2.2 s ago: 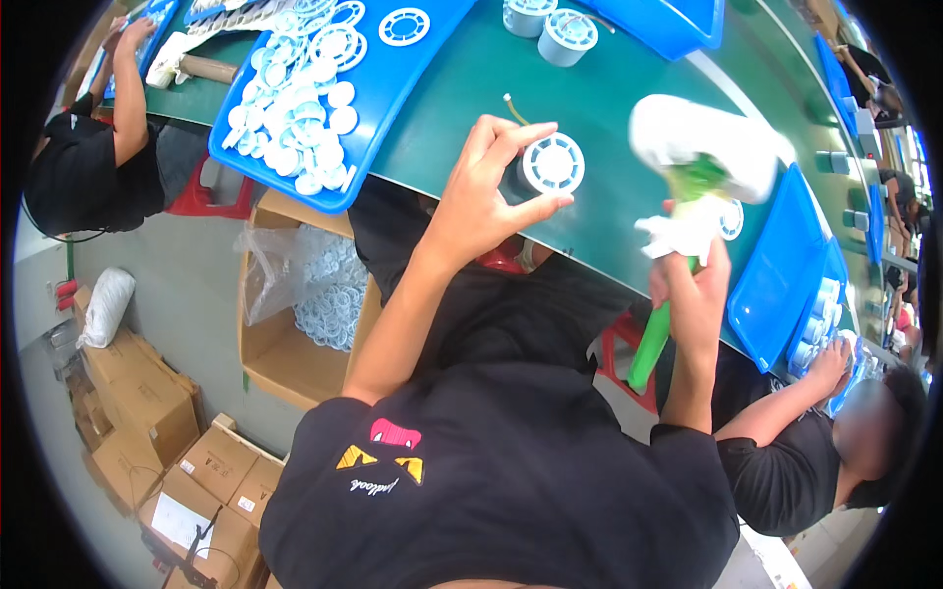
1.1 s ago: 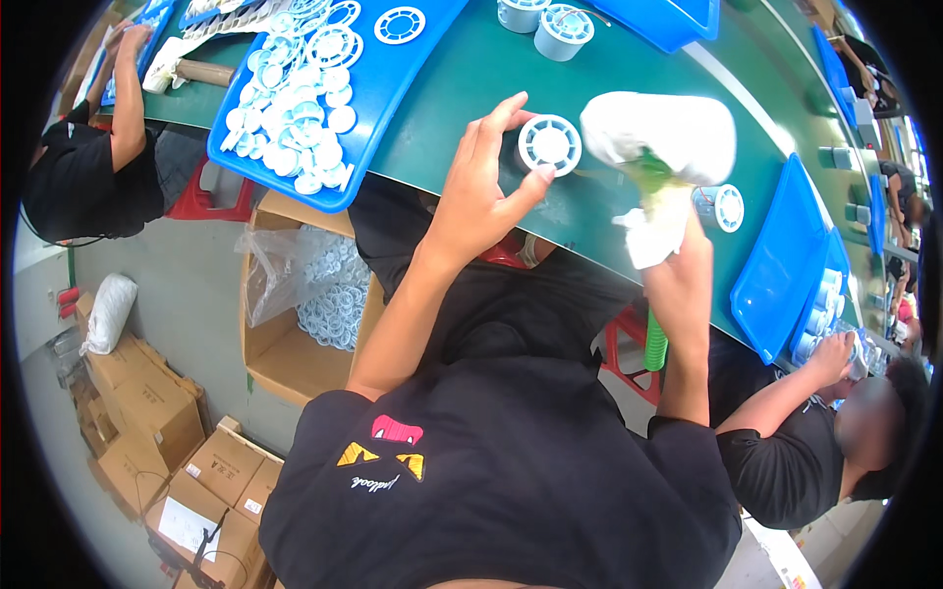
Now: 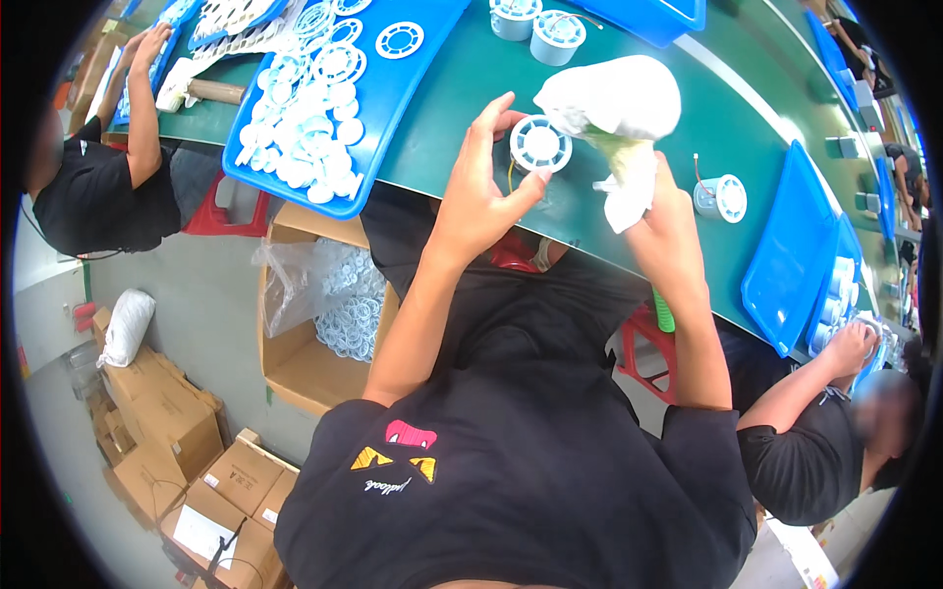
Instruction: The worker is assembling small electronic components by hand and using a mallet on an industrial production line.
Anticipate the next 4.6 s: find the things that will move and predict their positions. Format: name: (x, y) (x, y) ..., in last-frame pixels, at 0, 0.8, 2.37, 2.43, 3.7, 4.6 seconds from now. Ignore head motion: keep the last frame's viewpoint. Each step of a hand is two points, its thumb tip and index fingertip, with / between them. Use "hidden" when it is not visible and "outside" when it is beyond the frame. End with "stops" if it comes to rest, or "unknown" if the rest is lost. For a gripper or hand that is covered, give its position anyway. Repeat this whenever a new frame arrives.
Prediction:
green-handled mallet with cloth-wrapped head: (632, 169) (665, 135) stops
pale blue cylindrical motor unit with wire: (539, 147) (613, 159) (784, 268) stops
pale blue cylindrical motor unit with wire: (557, 38) (557, 38) (550, 122) (546, 134) (546, 144) (545, 145)
pale blue cylindrical motor unit with wire: (513, 16) (513, 16) (513, 16) (513, 16) outside (513, 0)
left hand: (548, 178)/(512, 100) (514, 152)/(510, 108) (574, 145)/(528, 58) (566, 164)/(523, 74) (563, 171)/(549, 108) (562, 173)/(548, 109)
right hand: (619, 195)/(623, 163) (588, 186)/(631, 120) (618, 140)/(622, 120) (587, 139)/(592, 127) (497, 4)/outside (513, 15)/(519, 6)

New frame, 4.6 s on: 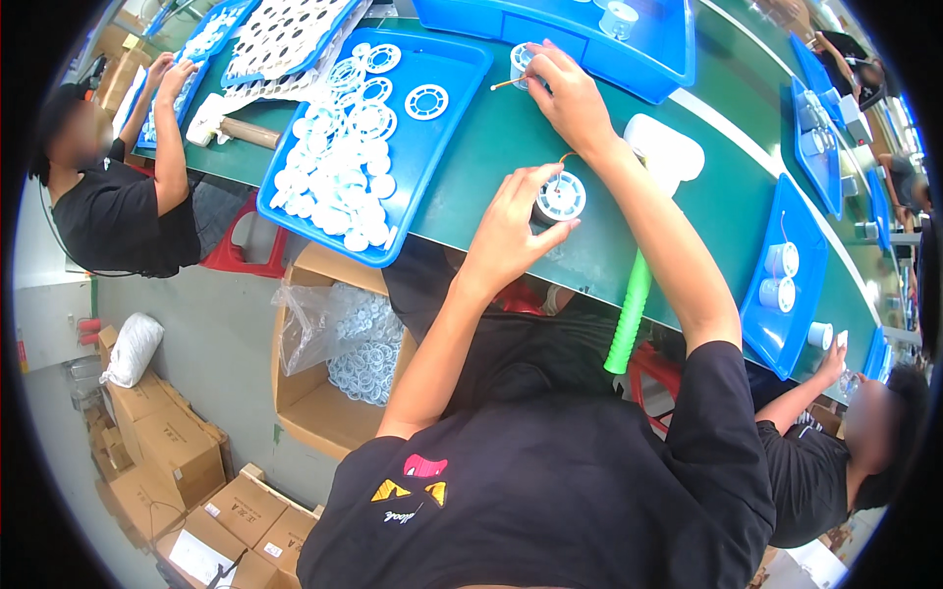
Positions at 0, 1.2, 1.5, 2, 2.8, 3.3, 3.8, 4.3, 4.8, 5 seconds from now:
pale blue slotted plastic ring: (427, 102) (427, 102) (427, 102) (427, 102) (531, 128) (588, 149) (593, 155) (546, 187) stops
left hand: (572, 225)/(559, 168) (570, 220)/(554, 167) (568, 216)/(555, 167) (574, 217)/(543, 167) (577, 213)/(543, 156) (568, 216)/(536, 167) (565, 215)/(533, 171) (558, 211)/(532, 171) (565, 215)/(541, 162) (568, 218)/(538, 162)
right hand: (526, 78)/(531, 69) (400, 195)/(382, 178) (395, 178)/(385, 163) (558, 179)/(549, 173) (424, 105)/(427, 92) (596, 143)/(600, 122) (580, 177)/(597, 133) (531, 216)/(558, 170) (536, 211)/(565, 175) (622, 190)/(661, 167)

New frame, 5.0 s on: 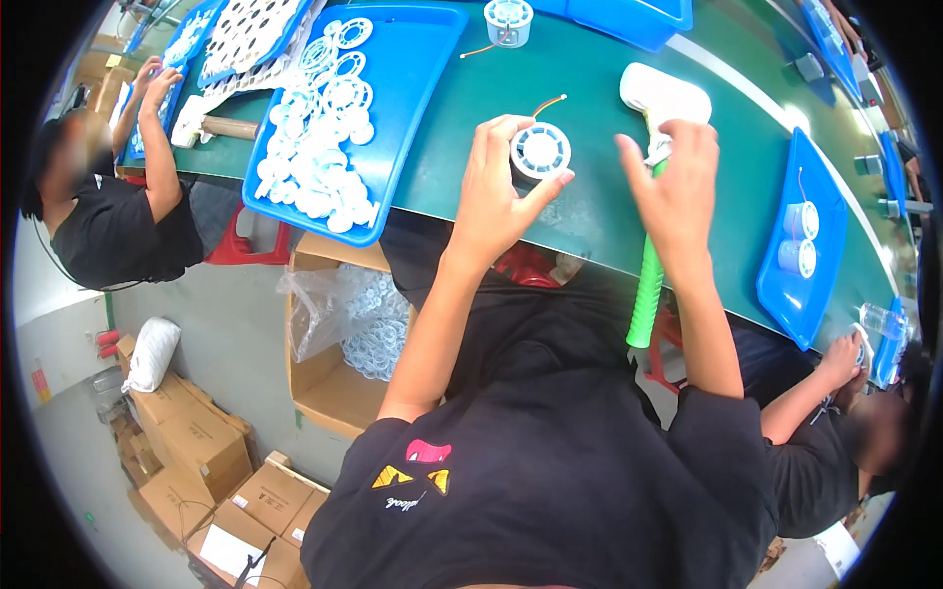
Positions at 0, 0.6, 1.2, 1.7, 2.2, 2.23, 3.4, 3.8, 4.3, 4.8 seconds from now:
green-handled mallet with cloth-wrapped head: (660, 162) (715, 171) (665, 166) (647, 171) (643, 142) (657, 139) (602, 119) (633, 115) (591, 141) (639, 123)
pale blue cylindrical motor unit with wire: (538, 156) (541, 155) (543, 144) (546, 139) (543, 135) (547, 133) (549, 145) stops
pale blue slotted plastic ring: (541, 150) (545, 149) (546, 140) (548, 136) (543, 132) (547, 130) (549, 143) (553, 143) (549, 150) (555, 143)
small round plastic cap: (541, 150) (545, 149) (546, 140) (549, 136) (543, 132) (547, 130) (549, 143) stops
left hand: (565, 179)/(527, 120) (569, 181)/(533, 121) (561, 179)/(514, 98) (558, 170)/(507, 100) (553, 164)/(503, 98) (555, 165)/(504, 98) (550, 169)/(496, 103) (552, 173)/(492, 100) (549, 173)/(490, 109) (534, 176)/(514, 117)
right hand: (624, 145)/(665, 119) (726, 169)/(688, 158) (653, 168)/(643, 171) (635, 162)/(627, 170) (638, 138)/(633, 157) (641, 138)/(634, 153) (611, 107)/(585, 147) (626, 114)/(620, 140) (585, 149)/(589, 167) (625, 154)/(646, 105)

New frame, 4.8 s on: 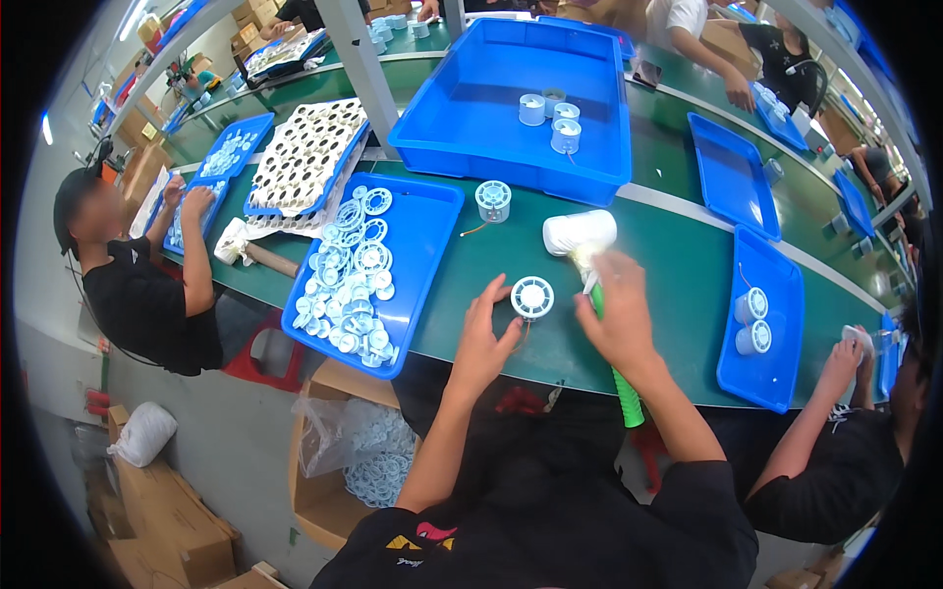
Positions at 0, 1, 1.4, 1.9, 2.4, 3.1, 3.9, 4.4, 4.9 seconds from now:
pale blue cylindrical motor unit with wire: (530, 299) (762, 347) (745, 350) stops
pale blue cylindrical motor unit with wire: (494, 202) (494, 202) (499, 191) (505, 277) (507, 283) (494, 298) (496, 299) stops
pale blue slotted plastic ring: (532, 296) (768, 346) (750, 348) stops
pale blue slotted plastic ring: hidden hidden hidden (374, 264) (374, 264) (374, 264) (374, 264) (396, 239) (426, 225)
small round plastic cap: (532, 296) (768, 346) (750, 348) hidden hidden hidden hidden hidden hidden
left hand: (518, 323)/(500, 277) (514, 224)/(474, 195) (516, 197)/(473, 176) (525, 283)/(492, 251) (529, 303)/(505, 267) (524, 306)/(488, 273) (533, 306)/(491, 261) (527, 307)/(490, 271) (527, 308)/(491, 274)
right hand: (585, 296)/(596, 256) (753, 346)/(779, 340) (736, 350)/(761, 342) (586, 309)/(581, 301) (393, 276)/(380, 268) (519, 272)/(508, 269) (397, 267)/(387, 238) (402, 226)/(403, 233) (436, 215)/(434, 203)

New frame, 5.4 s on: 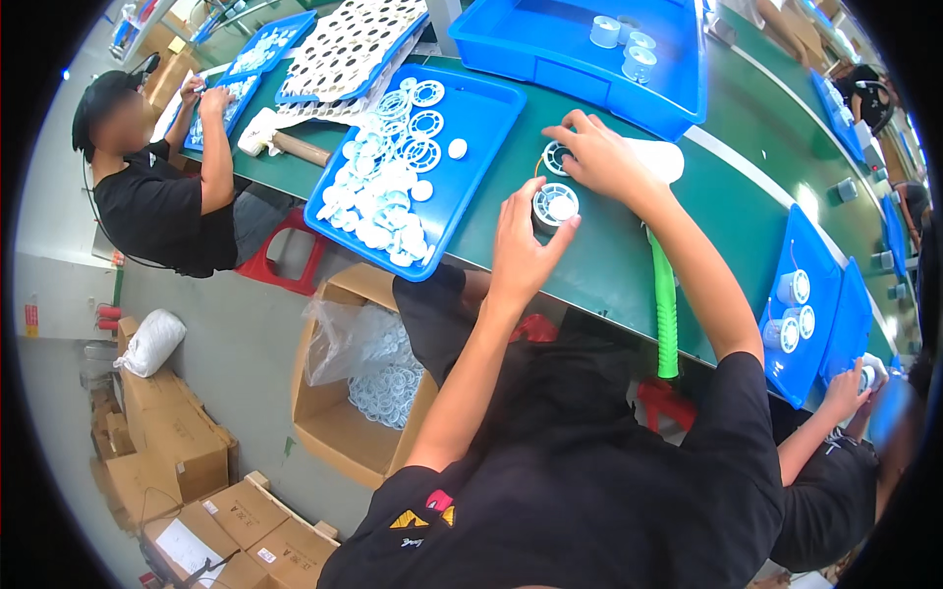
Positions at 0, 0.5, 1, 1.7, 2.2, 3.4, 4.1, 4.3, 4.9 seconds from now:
green-handled mallet with cloth-wrapped head: (659, 177) (659, 177) (659, 177) (659, 177) (659, 177) (640, 225) (651, 209) (625, 226) (611, 218)
pale blue slotted plastic ring: (558, 158) (557, 157) (577, 180) (552, 204) (553, 206) (549, 208) stops
left hand: (573, 221)/(541, 179) (565, 211)/(552, 190) (570, 223)/(536, 177) (558, 229)/(535, 180) (560, 231)/(538, 184) (570, 232)/(539, 187) (572, 229)/(530, 175) (570, 225)/(530, 173) (562, 220)/(517, 173)
right hand: (566, 156)/(549, 132) (556, 174)/(556, 142) (571, 194)/(583, 160) (540, 221)/(563, 185) (538, 221)/(560, 185) (644, 231)/(621, 230) (668, 206)/(625, 214) (630, 229)/(602, 240) (613, 221)/(585, 232)

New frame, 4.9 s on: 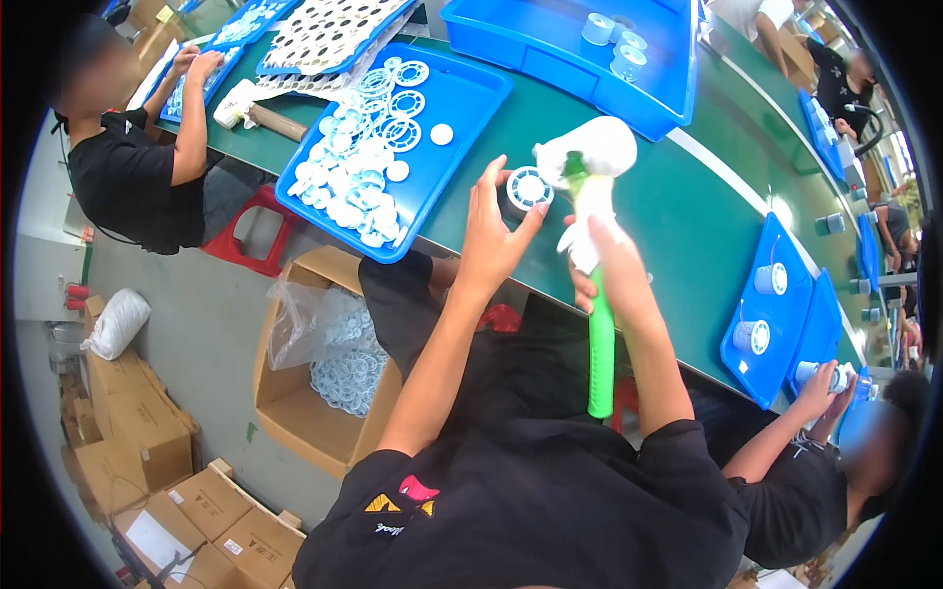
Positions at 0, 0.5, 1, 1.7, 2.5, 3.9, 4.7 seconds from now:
green-handled mallet with cloth-wrapped head: (594, 211) (613, 200) (575, 207) (649, 213) stops
pale blue cylindrical motor unit with wire: (528, 191) (522, 194) (526, 190) (550, 205) (769, 305) stops
pale blue slotted plastic ring: (530, 188) (525, 189) (527, 189) (552, 202) (774, 306) stops
small round plastic cap: (530, 188) (525, 189) (528, 188) (549, 202) hidden hidden hidden
bunch of pale blue cylindrical motor units: (619, 44) (619, 44) (619, 44) (619, 44) (619, 44) (602, 45) (599, 46)
left hand: (542, 210)/(499, 159) (541, 211)/(498, 159) (539, 205)/(500, 155) (521, 214)/(513, 174) (524, 211)/(514, 177) (523, 215)/(519, 189) (529, 214)/(523, 192)
right hand: (595, 213)/(564, 223) (635, 188)/(583, 204) (596, 191)/(559, 223) (586, 226)/(618, 189) (761, 298)/(786, 298) (612, 50)/(602, 23) (608, 48)/(601, 39)

